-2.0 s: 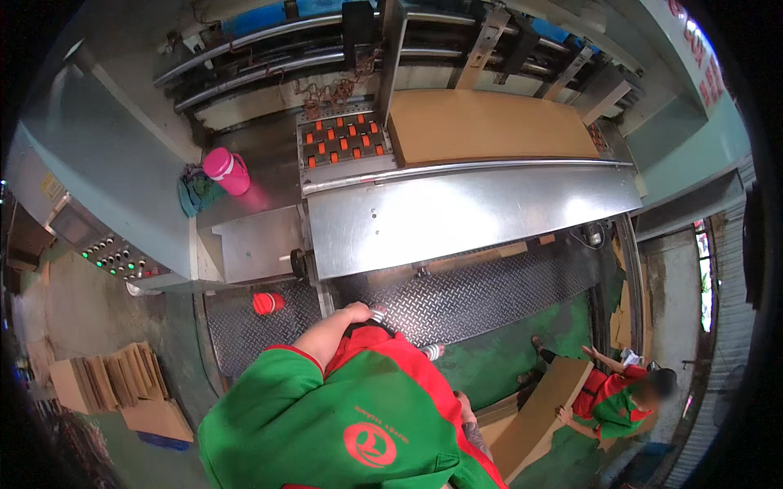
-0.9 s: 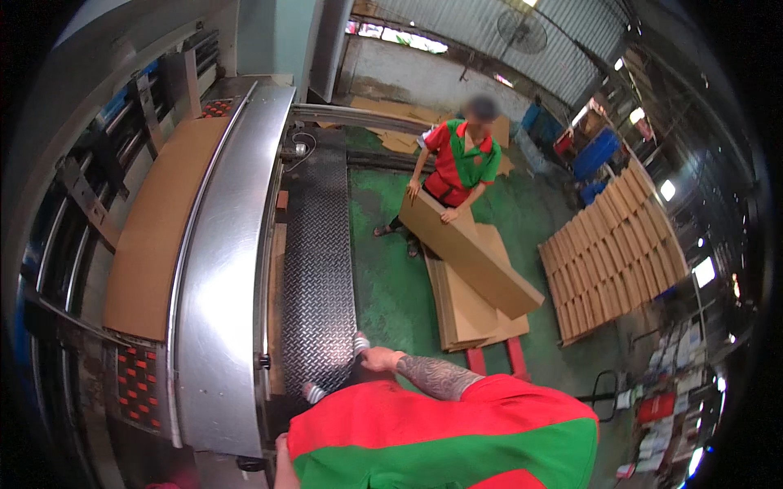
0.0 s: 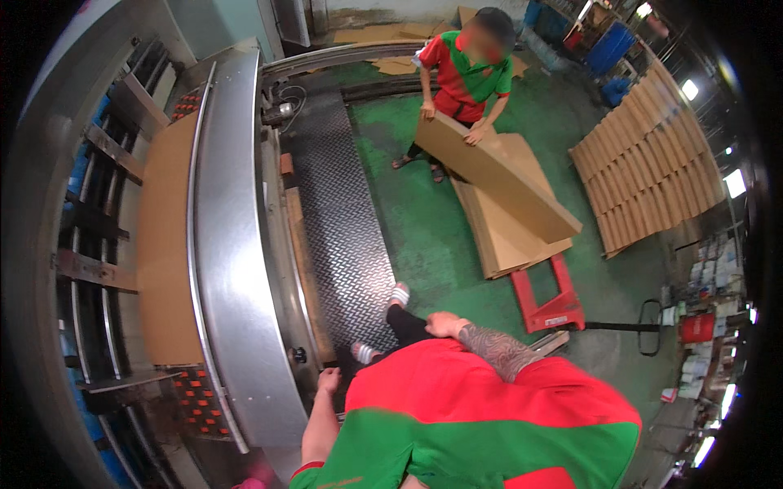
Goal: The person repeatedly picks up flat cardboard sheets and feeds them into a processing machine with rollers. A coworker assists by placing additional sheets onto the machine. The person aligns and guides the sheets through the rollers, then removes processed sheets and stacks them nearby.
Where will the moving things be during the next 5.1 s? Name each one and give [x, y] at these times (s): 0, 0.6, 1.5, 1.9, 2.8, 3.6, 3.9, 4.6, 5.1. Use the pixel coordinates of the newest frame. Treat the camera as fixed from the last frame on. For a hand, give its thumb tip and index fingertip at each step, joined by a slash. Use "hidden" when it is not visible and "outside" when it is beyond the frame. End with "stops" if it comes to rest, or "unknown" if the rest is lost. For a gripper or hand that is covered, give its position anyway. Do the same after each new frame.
stack of flat brown cardboard sheets: [498, 177] [498, 177] [498, 177] [498, 177] [498, 177] [307, 148] [232, 174] [194, 263] [192, 294]
left hand: [339, 367]/[340, 371] [351, 295]/[346, 298] [326, 285]/[322, 291] [313, 294]/[316, 294] [300, 277]/[301, 271] [288, 255]/[256, 247] [202, 308]/[175, 299] [246, 397]/[221, 402] [242, 438]/[218, 403]
right hand: [426, 330]/[430, 326] [436, 288]/[440, 289] [436, 272]/[441, 275] [415, 256]/[420, 258] [412, 312]/[419, 314] [423, 300]/[428, 304] [373, 237]/[377, 236] [190, 180]/[177, 164] [181, 194]/[168, 188]

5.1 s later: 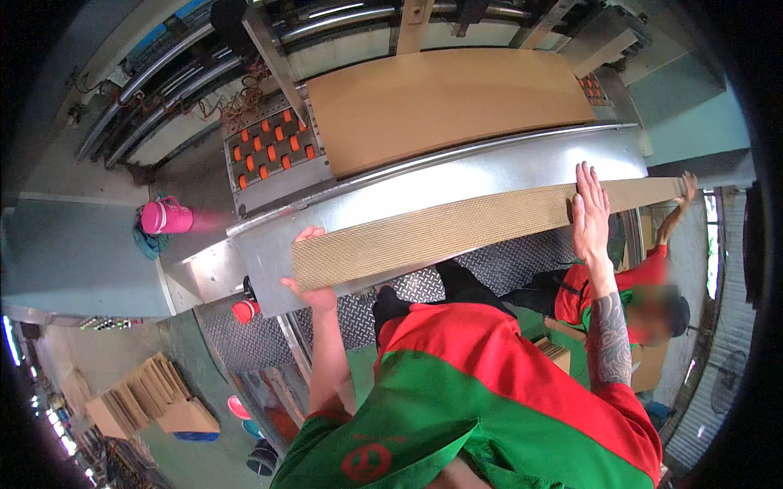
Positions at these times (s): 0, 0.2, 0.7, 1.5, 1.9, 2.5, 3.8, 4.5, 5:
stack of flat brown cardboard sheets: [471, 226] [504, 223] [515, 214] [477, 162] [473, 168] [474, 141] [467, 97] [475, 95] [477, 92]
left hand: [273, 287]/[304, 231] [274, 278]/[289, 242] [214, 309]/[216, 261] [254, 197]/[268, 198] [321, 275]/[333, 276] [357, 245]/[365, 242] [323, 157]/[325, 162] [326, 151]/[331, 156] [334, 146]/[331, 155]
right hand: [576, 195]/[578, 166] [602, 210]/[617, 189] [563, 211]/[547, 199] [564, 191]/[547, 190] [568, 187]/[553, 196] [564, 158]/[546, 169] [532, 113]/[525, 113] [543, 111]/[534, 116] [544, 112]/[534, 117]

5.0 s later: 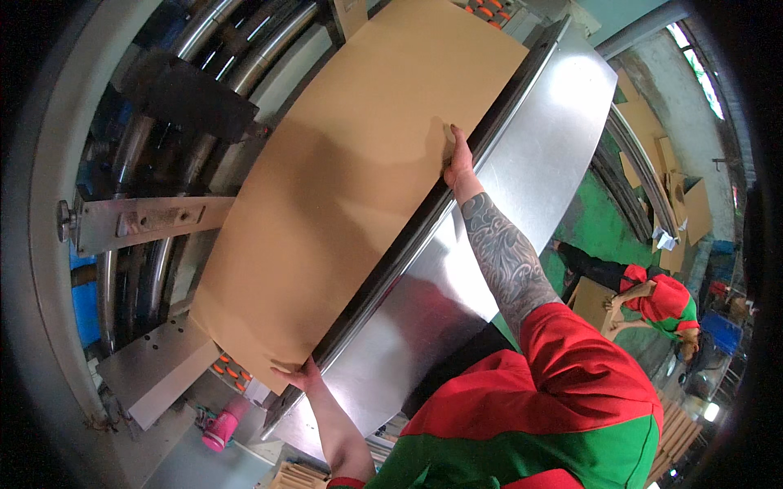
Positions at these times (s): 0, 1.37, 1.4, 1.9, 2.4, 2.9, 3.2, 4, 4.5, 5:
stack of flat brown cardboard sheets: [346, 183] [344, 194] [342, 196] [319, 188] stops
left hand: [269, 369]/[275, 353] [278, 349]/[280, 339] [276, 349]/[280, 339] [324, 376]/[322, 367] [352, 422]/[326, 424] [352, 422]/[319, 421] [352, 423]/[319, 422] [347, 422]/[312, 421] [433, 410]/[420, 393] [424, 406]/[406, 394]
right hand: [454, 127]/[445, 131] [436, 134]/[433, 134] [435, 134]/[433, 134] [444, 257]/[450, 229] [449, 363]/[449, 343] [459, 389]/[455, 374] [434, 402]/[432, 385] [488, 397]/[494, 384] [503, 391]/[508, 381] [511, 387]/[514, 379]

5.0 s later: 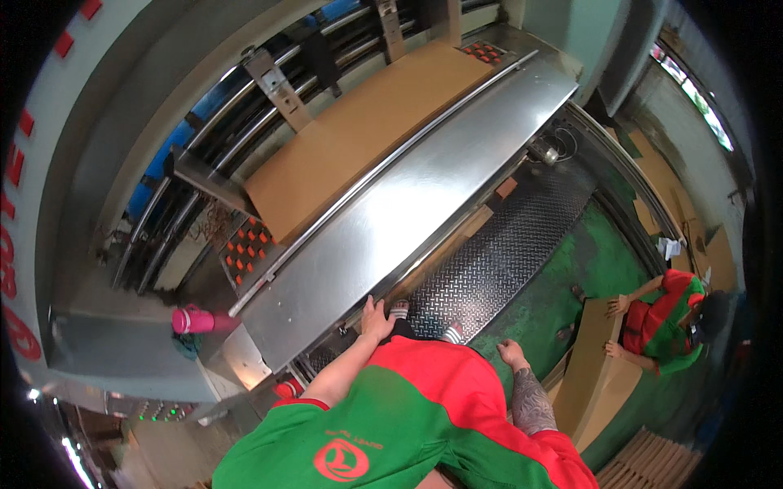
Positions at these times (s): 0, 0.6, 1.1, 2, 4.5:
left hand: [394, 316]/[380, 300] [381, 300]/[374, 273] [374, 299]/[371, 266] [379, 287]/[367, 255] [381, 242]/[401, 218]
right hand: [495, 345]/[501, 343] [475, 369]/[478, 370] [454, 377]/[459, 378] [457, 390]/[459, 390] [470, 389]/[473, 392]

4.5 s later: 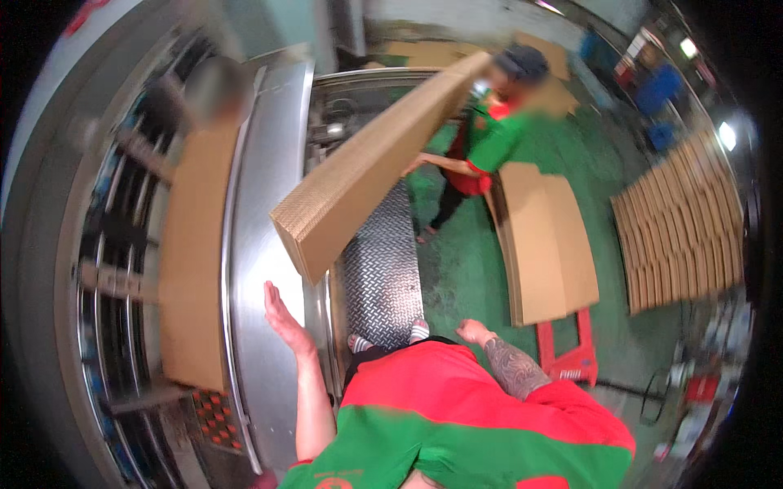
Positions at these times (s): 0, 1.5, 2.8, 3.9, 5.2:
stack of flat brown cardboard sheets: [373, 159] [197, 291] [248, 276] [225, 286] [256, 246]
left hand: [266, 316]/[264, 287] [227, 463]/[212, 435] [205, 456]/[189, 432] [267, 421]/[262, 417] [250, 444]/[243, 432]
right hand: [455, 332]/[460, 331] [218, 228]/[175, 227] [217, 216]/[180, 214] [213, 219]/[178, 216] [267, 181]/[260, 192]

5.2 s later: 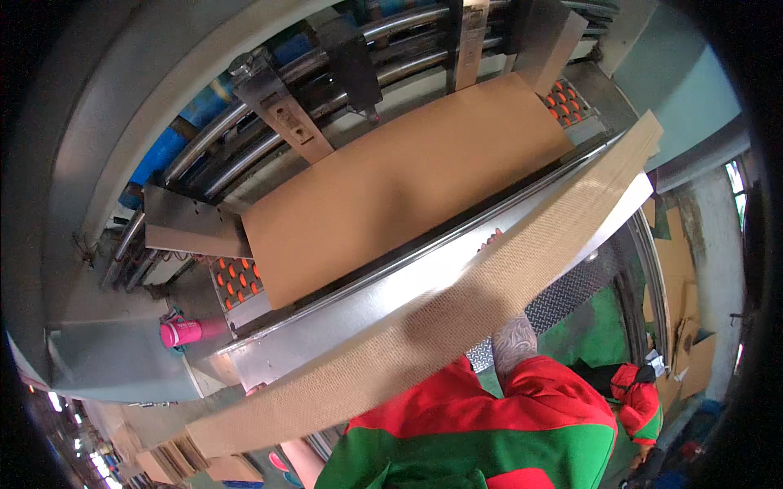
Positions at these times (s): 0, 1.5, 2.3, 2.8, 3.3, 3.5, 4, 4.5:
stack of flat brown cardboard sheets: [447, 318] [411, 217] [384, 193] [388, 192] [394, 189] [399, 184] [395, 188] [391, 193]
left hand: [245, 401]/[250, 385] [296, 347]/[307, 343] [263, 303]/[274, 298] [270, 293]/[280, 287] [270, 291]/[280, 286] [275, 288]/[283, 284] [265, 297]/[278, 289] [262, 304]/[274, 292]
right hand: [522, 244]/[505, 231] [514, 213]/[499, 219] [487, 180]/[475, 184] [479, 185]/[475, 185] [492, 179]/[484, 178] [488, 179]/[483, 180] [490, 177]/[486, 178] [499, 172]/[493, 173]

